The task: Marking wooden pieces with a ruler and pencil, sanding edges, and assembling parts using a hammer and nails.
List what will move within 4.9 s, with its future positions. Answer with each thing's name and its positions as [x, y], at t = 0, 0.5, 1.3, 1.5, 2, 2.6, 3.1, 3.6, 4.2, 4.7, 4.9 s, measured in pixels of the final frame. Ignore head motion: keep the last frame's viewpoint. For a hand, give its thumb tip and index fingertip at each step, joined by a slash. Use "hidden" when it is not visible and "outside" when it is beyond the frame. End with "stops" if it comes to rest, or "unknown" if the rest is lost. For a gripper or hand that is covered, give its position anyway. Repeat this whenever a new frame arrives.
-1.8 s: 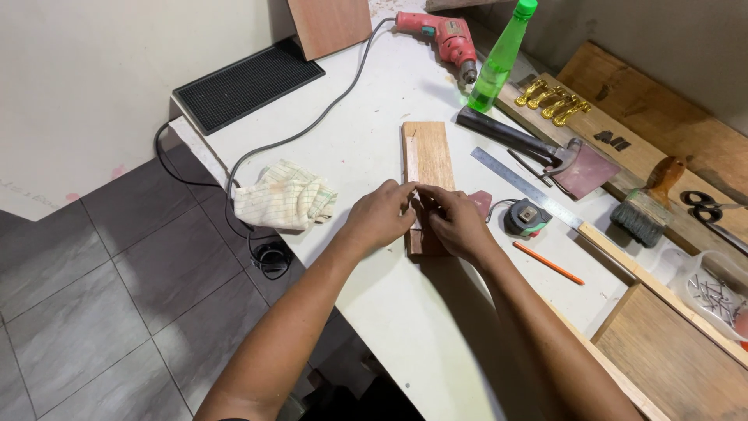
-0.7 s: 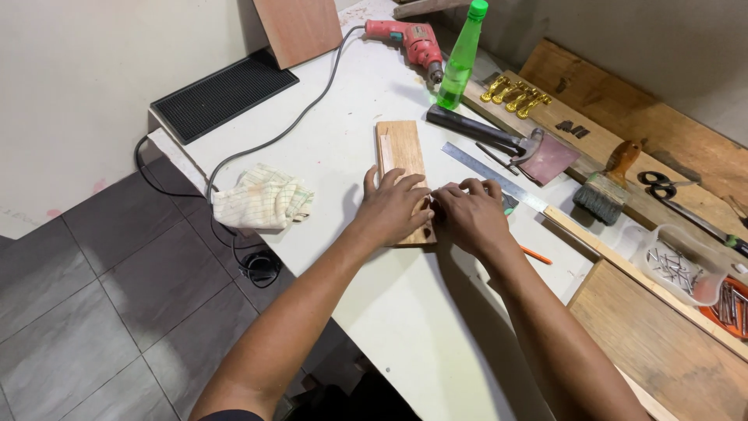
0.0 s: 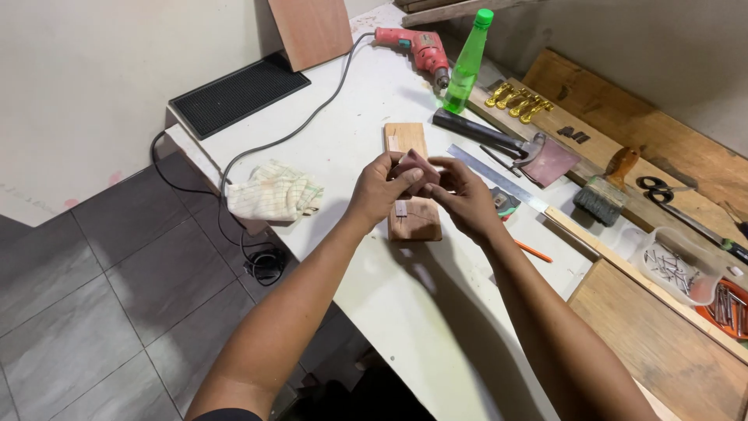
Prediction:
small folded maroon sandpaper: [414, 171] [399, 188] [387, 154] [386, 143] [389, 155] [395, 192] [391, 183] [385, 137] [387, 153] [394, 192] [393, 196]
left hand: [418, 173]/[416, 162] [386, 192]/[388, 186] [377, 164]/[383, 157] [377, 152]/[381, 149] [379, 165]/[385, 162] [378, 203]/[390, 197] [378, 195]/[386, 190] [375, 144]/[381, 144] [378, 162]/[385, 160] [378, 201]/[389, 197] [381, 210]/[389, 206]
right hand: [429, 187]/[429, 163] [415, 203]/[401, 186] [405, 169]/[390, 156] [402, 158]/[389, 144] [404, 169]/[391, 160] [415, 211]/[397, 198] [409, 200]/[396, 188] [398, 152]/[388, 141] [404, 168]/[391, 158] [412, 209]/[397, 196] [408, 215]/[397, 203]

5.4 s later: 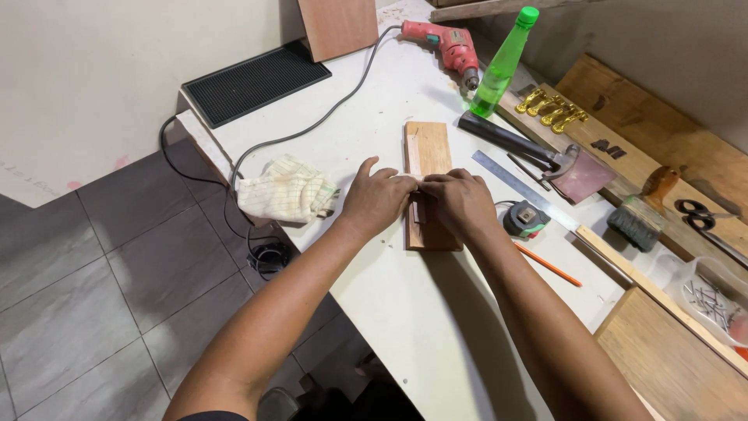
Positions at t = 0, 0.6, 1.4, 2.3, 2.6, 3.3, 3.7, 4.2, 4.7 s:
small folded maroon sandpaper: [417, 179] [412, 135] [420, 189] [413, 174] [407, 146] [403, 147] [410, 188] [411, 201] [405, 154]
left hand: [409, 195]/[411, 187] [402, 146]/[404, 143] [405, 201]/[413, 200] [401, 184]/[409, 181] [397, 156]/[402, 155] [390, 157]/[400, 157] [390, 200]/[405, 194] [393, 217]/[406, 208] [393, 168]/[402, 161]
right hand: [435, 198]/[422, 186] [424, 152]/[415, 141] [438, 208]/[423, 195] [430, 191]/[418, 180] [427, 163]/[412, 151] [425, 164]/[408, 148] [429, 211]/[414, 190] [433, 222]/[414, 203] [427, 170]/[407, 157]

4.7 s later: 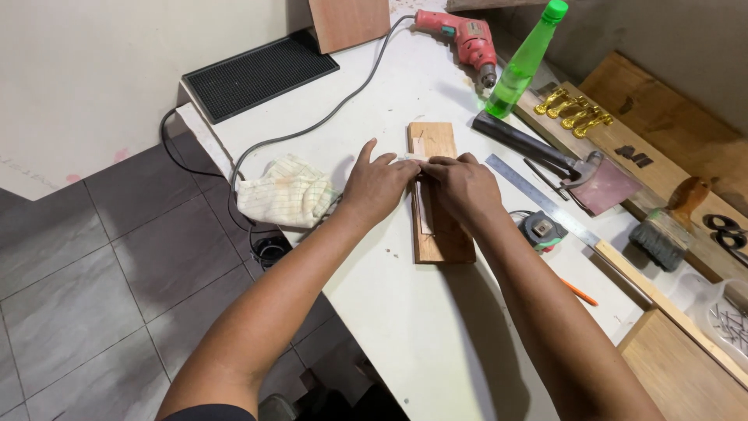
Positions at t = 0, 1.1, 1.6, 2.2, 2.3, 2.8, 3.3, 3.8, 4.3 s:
small folded maroon sandpaper: [417, 161] [425, 208] [422, 207] [413, 138] [412, 133] [413, 171] [419, 209] [412, 178] [406, 130]
left hand: [403, 176]/[414, 169] [406, 223]/[419, 213] [403, 223]/[417, 212] [397, 153]/[409, 146] [398, 149]/[409, 144] [400, 187]/[409, 179] [396, 228]/[412, 216] [397, 196]/[409, 186] [395, 146]/[405, 139]
right hand: [440, 180]/[419, 165] [442, 231]/[428, 210] [442, 225]/[426, 208] [429, 159]/[416, 142] [431, 154]/[415, 137] [436, 188]/[419, 170] [436, 234]/[423, 213] [434, 195]/[418, 181] [424, 152]/[411, 135]

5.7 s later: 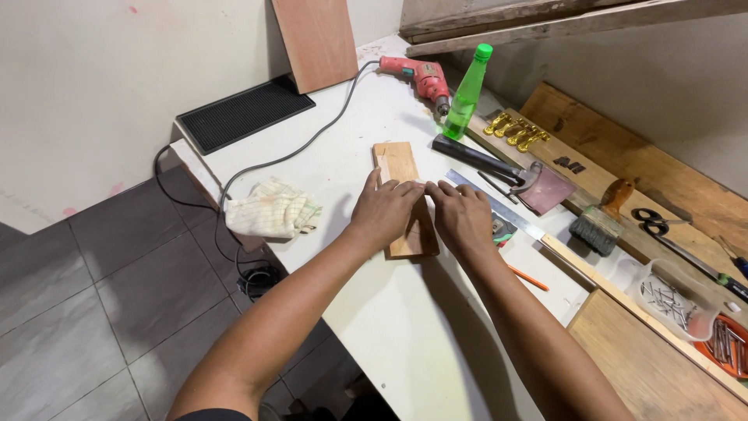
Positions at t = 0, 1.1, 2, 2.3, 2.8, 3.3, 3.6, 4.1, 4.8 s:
small folded maroon sandpaper: [424, 187] [445, 198] [445, 198] [445, 198] [445, 198] [445, 198] [445, 198] [432, 204] [406, 205]
thin wooden strip: [387, 179] [379, 192] [387, 163] [385, 168] [384, 192] [385, 202] [391, 213] [382, 204] [382, 204]
left hand: [404, 206]/[418, 184] [384, 203]/[371, 186] [388, 172]/[386, 154] [389, 176]/[378, 155] [388, 196]/[379, 180] [390, 208]/[377, 186] [396, 216]/[382, 193] [420, 214]/[414, 189] [404, 194]/[404, 177]
right hand: [437, 202]/[428, 185] [394, 211]/[389, 202] [398, 176]/[392, 170] [397, 182]/[397, 162] [390, 199]/[395, 186] [396, 213]/[397, 199] [401, 222]/[402, 206] [448, 206]/[440, 192] [419, 201]/[421, 176]

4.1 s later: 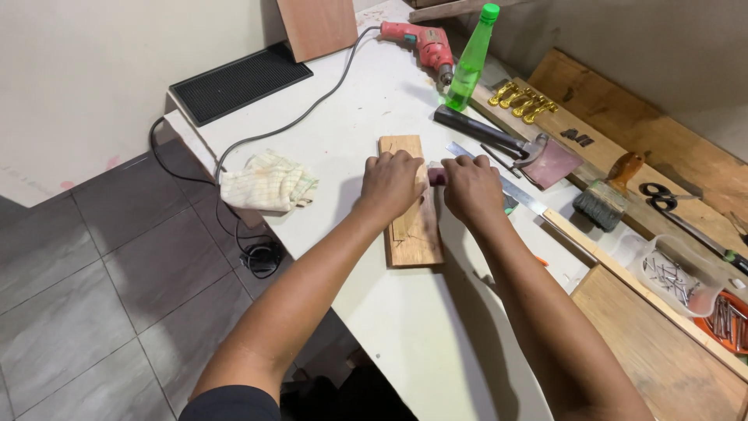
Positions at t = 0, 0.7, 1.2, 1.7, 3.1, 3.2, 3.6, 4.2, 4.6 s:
small folded maroon sandpaper: [436, 175] [409, 175] [402, 197] [392, 215] [384, 173] [386, 180] [386, 193] [376, 144] [385, 164]
left hand: [424, 188]/[418, 161] [407, 166]/[408, 148] [398, 195]/[398, 183] [388, 221]/[388, 211] [390, 189]/[380, 158] [391, 194]/[380, 164] [392, 205]/[382, 154] [396, 214]/[377, 143] [394, 211]/[379, 145]
right hand: [453, 180]/[446, 166] [422, 173]/[426, 148] [414, 197]/[418, 187] [409, 222]/[399, 208] [400, 187]/[389, 170] [402, 195]/[391, 178] [408, 205]/[394, 190] [400, 158]/[389, 147] [404, 179]/[394, 163]

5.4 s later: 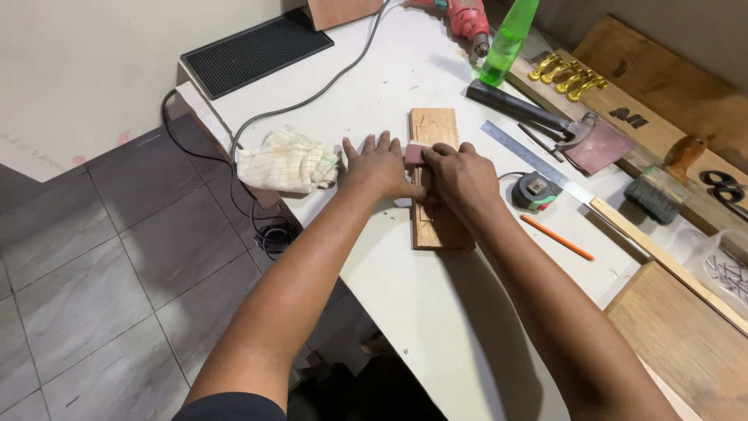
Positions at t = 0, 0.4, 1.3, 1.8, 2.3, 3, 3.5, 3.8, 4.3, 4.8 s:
small folded maroon sandpaper: [416, 153] [408, 134] [418, 182] [410, 135] [413, 158] [418, 170] [411, 138] [419, 171] [420, 189] [425, 163]
left hand: [423, 201]/[394, 140] [426, 206]/[391, 138] [422, 198]/[394, 145] [426, 204]/[392, 141] [423, 201]/[395, 142] [423, 203]/[397, 145] [426, 204]/[393, 141] [417, 207]/[419, 138] [420, 166]/[420, 156] [413, 163]/[422, 158]
right hand: [436, 172]/[427, 151] [432, 150]/[420, 133] [440, 196]/[425, 181] [433, 144]/[418, 134] [430, 183]/[420, 160] [434, 187]/[428, 171] [434, 149]/[419, 137] [431, 187]/[423, 175] [446, 201]/[428, 185] [445, 176]/[425, 163]

